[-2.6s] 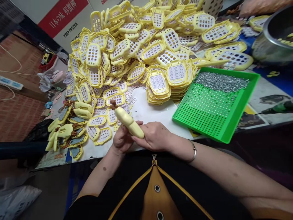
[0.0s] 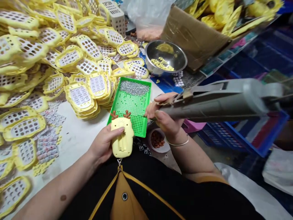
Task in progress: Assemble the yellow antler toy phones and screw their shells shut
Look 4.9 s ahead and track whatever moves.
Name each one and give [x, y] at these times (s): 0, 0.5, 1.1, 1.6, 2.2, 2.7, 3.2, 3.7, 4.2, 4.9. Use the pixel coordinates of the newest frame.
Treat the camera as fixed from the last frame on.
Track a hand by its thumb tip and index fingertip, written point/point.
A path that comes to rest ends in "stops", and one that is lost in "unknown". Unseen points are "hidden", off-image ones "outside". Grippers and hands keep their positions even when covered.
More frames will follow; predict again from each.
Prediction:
grey electric screwdriver: hidden hidden [204, 108] [197, 118] [193, 121] [201, 100] [194, 96] [180, 112] [174, 111] [196, 104]
left hand: [127, 128]/[129, 124] [128, 129]/[128, 125] [131, 133]/[129, 126] [131, 132]/[131, 125] stops

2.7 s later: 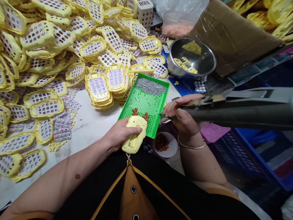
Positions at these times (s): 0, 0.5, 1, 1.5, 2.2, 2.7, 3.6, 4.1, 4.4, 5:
yellow antler toy phone: [135, 134] [134, 135] [135, 135] [134, 136] [134, 134] [134, 132] [130, 124] [132, 125] [131, 126] [131, 120]
grey electric screwdriver: [233, 109] [224, 104] [219, 114] [216, 113] [233, 109] [224, 107] [233, 151] [231, 163] [237, 120] [227, 106]
left hand: [145, 130]/[143, 125] [145, 130]/[144, 125] [145, 131]/[143, 126] [145, 130]/[143, 126] [144, 130]/[143, 125] [143, 125]/[141, 120] [134, 113]/[130, 109] [136, 114]/[132, 110] [137, 124]/[133, 111] [133, 115]/[133, 107]
right hand: [176, 112]/[179, 102] [169, 109]/[171, 101] [188, 130]/[187, 115] [145, 130]/[150, 123] [174, 115]/[178, 105] [166, 113]/[168, 104] [190, 180]/[185, 162] [174, 199]/[169, 183] [193, 134]/[197, 123] [168, 112]/[171, 104]

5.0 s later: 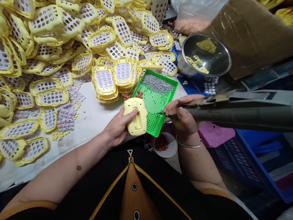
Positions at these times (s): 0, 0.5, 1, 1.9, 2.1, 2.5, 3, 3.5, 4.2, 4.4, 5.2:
yellow antler toy phone: [136, 116] [136, 117] [136, 116] [133, 125] [85, 134] [74, 160] [64, 160] [56, 173] [52, 175] [55, 172] outside
grey electric screwdriver: [236, 110] [238, 148] [231, 160] [247, 147] [229, 120] [209, 87] stops
left hand: [139, 110]/[138, 103] [138, 107]/[139, 103] [138, 108]/[138, 104] [130, 115]/[134, 110] [61, 113]/[93, 124] [44, 166]/[74, 139] [63, 167]/[64, 159] [55, 182]/[52, 173] [52, 180]/[49, 171] [53, 176]/[56, 166] outside

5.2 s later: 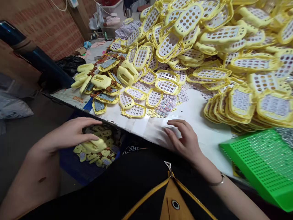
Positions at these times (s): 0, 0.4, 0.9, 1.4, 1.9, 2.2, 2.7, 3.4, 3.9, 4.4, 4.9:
yellow back shell with circuit board: [101, 81] [101, 81] [102, 79] [114, 84] [99, 102] [108, 101] [134, 113] [167, 126] [169, 127] [168, 131] [167, 131]
brown antler piece: hidden hidden hidden hidden hidden hidden [143, 103] [191, 107] [183, 109] [192, 121] [188, 120]
left hand: [104, 135]/[107, 124] [105, 92]/[112, 79] [97, 86]/[101, 72] [116, 97]/[120, 77] [96, 109]/[103, 91] [105, 107]/[115, 93] [125, 115]/[143, 113] [157, 121]/[174, 128] [160, 122]/[176, 128] [160, 124]/[176, 133] [162, 125]/[176, 132]
right hand: [166, 130]/[166, 125] [156, 137]/[154, 136] [153, 129]/[152, 131] [161, 135]/[160, 138] [123, 93]/[121, 91] [120, 81]/[119, 81] [147, 111]/[144, 104] [200, 114]/[194, 115] [187, 116]/[188, 117] [190, 117]/[189, 119] [185, 119]/[186, 121]

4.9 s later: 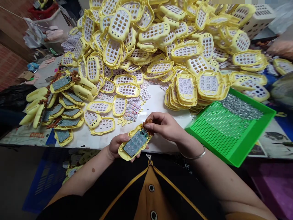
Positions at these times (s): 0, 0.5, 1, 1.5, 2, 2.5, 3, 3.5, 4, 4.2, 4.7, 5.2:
yellow back shell with circuit board: [135, 143] [135, 144] [134, 135] [150, 119] [139, 129] [136, 121] [143, 121] [132, 123] [138, 131] [138, 133] [136, 125] [141, 123]
yellow front shell with keypad: [209, 84] [209, 84] [209, 81] [197, 81] [153, 120] [148, 120] [143, 120] [169, 111] [169, 111] [162, 112] [153, 119] [142, 121]
brown antler piece: [148, 125] [151, 126] [139, 111] [150, 90] [139, 96] [133, 98] [147, 100] [137, 102] [144, 108] [145, 112] [137, 102] [142, 101]
left hand: [129, 138]/[146, 138] [131, 141]/[146, 143] [126, 140]/[144, 127] [145, 125]/[161, 107] [131, 137]/[150, 113] [140, 132]/[143, 113] [151, 129]/[150, 113] [125, 125]/[141, 116] [133, 135]/[144, 129] [139, 141]/[143, 127] [133, 128]/[141, 116] [145, 130]/[143, 112]
right hand: [144, 126]/[148, 126] [146, 127]/[151, 129] [201, 98]/[199, 95] [207, 104]/[199, 103] [172, 129]/[156, 116] [157, 132]/[147, 116] [145, 135]/[146, 115] [184, 119]/[165, 111] [193, 119]/[165, 113] [179, 118]/[159, 113] [160, 130]/[154, 116] [145, 137]/[145, 119]

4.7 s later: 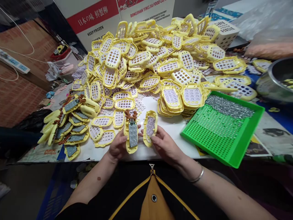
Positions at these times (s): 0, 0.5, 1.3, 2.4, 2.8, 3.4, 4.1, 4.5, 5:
yellow back shell with circuit board: [132, 134] [136, 132] [140, 134] [143, 135] [143, 135] [141, 135] [157, 140] [160, 146] [161, 143]
yellow front shell with keypad: [150, 128] [141, 130] [146, 133] [146, 131] [146, 130] [145, 131] [158, 136] [161, 143] [161, 141]
brown antler piece: [131, 115] [135, 113] [142, 116] [141, 128] [133, 122] [131, 118] [159, 134] [164, 142] [168, 141]
left hand: [129, 137]/[136, 126] [139, 138]/[138, 123] [142, 138]/[138, 118] [146, 133]/[144, 127] [138, 128]/[135, 122] [132, 123]/[136, 124] [157, 145]/[158, 135] [158, 149]/[165, 140] [162, 147]/[163, 141]
right hand: [150, 136]/[147, 125] [139, 144]/[141, 128] [143, 146]/[140, 132] [148, 138]/[147, 137] [148, 140]/[146, 134] [145, 144]/[149, 143] [161, 140]/[162, 139] [158, 148]/[163, 142] [166, 143]/[165, 142]

